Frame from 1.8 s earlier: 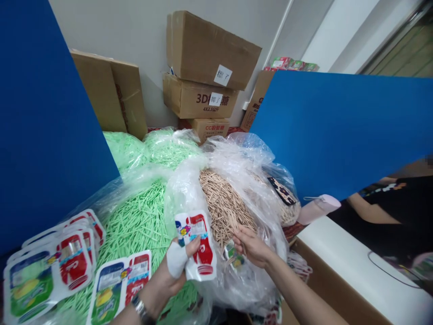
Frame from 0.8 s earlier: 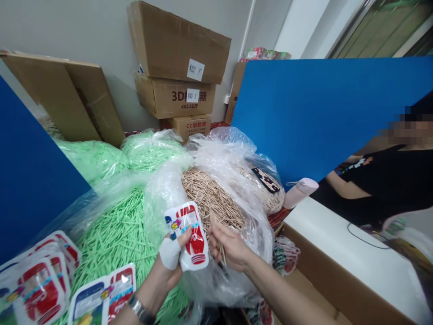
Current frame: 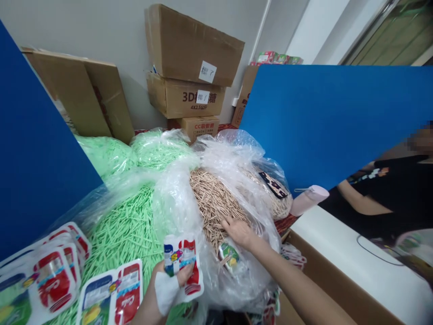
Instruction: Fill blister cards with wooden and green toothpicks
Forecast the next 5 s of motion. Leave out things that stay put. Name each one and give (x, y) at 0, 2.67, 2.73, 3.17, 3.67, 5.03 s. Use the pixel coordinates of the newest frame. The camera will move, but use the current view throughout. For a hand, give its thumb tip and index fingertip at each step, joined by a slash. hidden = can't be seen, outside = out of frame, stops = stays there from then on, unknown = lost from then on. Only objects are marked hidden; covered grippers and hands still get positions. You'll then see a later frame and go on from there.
red and green printed blister card: (183, 265) hidden (184, 288) (184, 288) hidden (160, 272)
bunch of wooden toothpicks: (223, 230) (203, 266) (203, 266) (203, 268) (203, 267) (166, 263)
right hand: (232, 228)/(225, 230) (198, 270)/(189, 264) (198, 270)/(189, 265) (198, 272)/(189, 267) (198, 270)/(189, 267) (174, 256)/(161, 240)

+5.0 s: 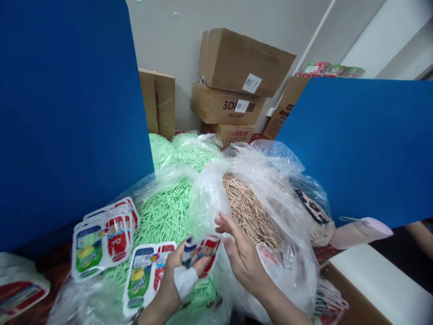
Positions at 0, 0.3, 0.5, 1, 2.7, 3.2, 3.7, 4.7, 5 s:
red and green printed blister card: (201, 253) (200, 251) (191, 265) (175, 255) (161, 248) (162, 229) (169, 224) (175, 240) (180, 251)
bunch of green toothpicks: hidden hidden hidden hidden (195, 257) (189, 258) (203, 254) (211, 226) (200, 221)
left hand: (208, 260)/(203, 253) (203, 261)/(196, 259) (190, 261)/(189, 248) (173, 260)/(163, 276) (164, 257)/(161, 260) (165, 237)/(158, 249) (171, 235)/(158, 249) (174, 255)/(164, 269) (179, 256)/(171, 271)
right hand: (220, 241)/(209, 225) (195, 255)/(200, 245) (188, 247)/(202, 254) (181, 249)/(178, 237) (193, 263)/(193, 267) (187, 257)/(187, 268) (197, 259)/(202, 265) (208, 221)/(202, 224) (196, 221)/(187, 228)

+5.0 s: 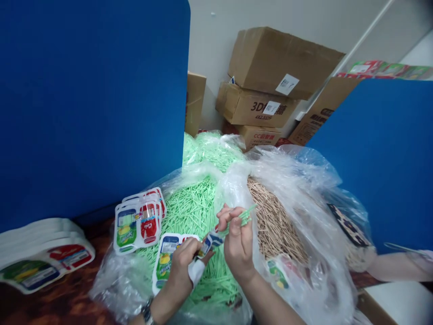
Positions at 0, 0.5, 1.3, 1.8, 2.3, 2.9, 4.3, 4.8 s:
red and green printed blister card: (210, 244) (207, 235) (193, 241) (137, 225) (138, 226) (140, 221) stops
red and green printed blister card: (173, 262) (173, 262) (173, 262) (176, 266) (179, 261) (195, 251) hidden hidden
bunch of green toothpicks: (240, 219) (218, 231) hidden hidden hidden hidden hidden hidden
left hand: (208, 249)/(201, 261) (206, 248)/(201, 256) (196, 243)/(193, 240) (136, 218)/(133, 215) (132, 219)/(112, 207) (195, 251)/(176, 217) unknown
right hand: (236, 218)/(226, 224) (224, 234)/(221, 209) (211, 231)/(210, 230) (192, 254)/(194, 239) (196, 232)/(196, 234) (206, 235)/(203, 238) (275, 236)/(274, 234) (276, 231)/(272, 230)

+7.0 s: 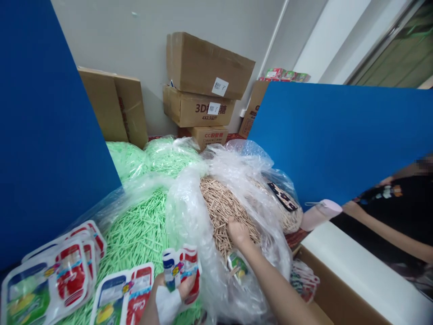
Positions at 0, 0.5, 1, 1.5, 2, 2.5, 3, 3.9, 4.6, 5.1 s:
red and green printed blister card: hidden hidden hidden (187, 267) (184, 270) (175, 275) (171, 269) (146, 256) (144, 264) (141, 266)
bunch of wooden toothpicks: (231, 226) (237, 229) (232, 228) (212, 237) (204, 236) (194, 259) (179, 261) hidden hidden hidden
right hand: (233, 227)/(231, 225) (236, 224)/(233, 229) (231, 220)/(227, 223) (206, 238)/(199, 242) (202, 237)/(192, 240) (188, 263)/(181, 263) (187, 258)/(173, 241) (170, 260)/(161, 250) (204, 299)/(206, 308) (204, 313)/(206, 313)

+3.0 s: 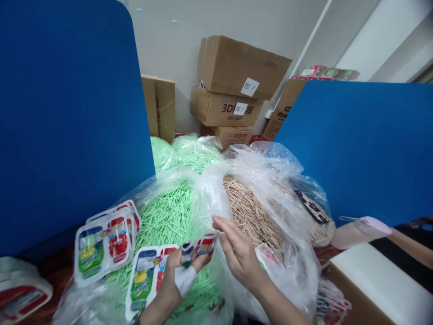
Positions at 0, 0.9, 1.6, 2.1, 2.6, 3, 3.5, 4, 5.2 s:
red and green printed blister card: (199, 250) (178, 234) (177, 241) (175, 242) (176, 242) (175, 243) (176, 244) (175, 243) (182, 231)
left hand: (205, 254)/(205, 252) (176, 247)/(166, 256) (174, 253)/(161, 265) (174, 255)/(159, 266) (174, 256)/(161, 267) (174, 257)/(161, 269) (174, 257)/(161, 269) (173, 257)/(160, 269) (185, 241)/(178, 252)
right hand: (217, 241)/(206, 224) (203, 240)/(195, 230) (222, 287)/(224, 295) (222, 298)/(224, 299) (223, 289)/(223, 292) (212, 303)/(213, 305) (208, 287)/(207, 288) (197, 289)/(198, 292) (193, 291)/(204, 298)

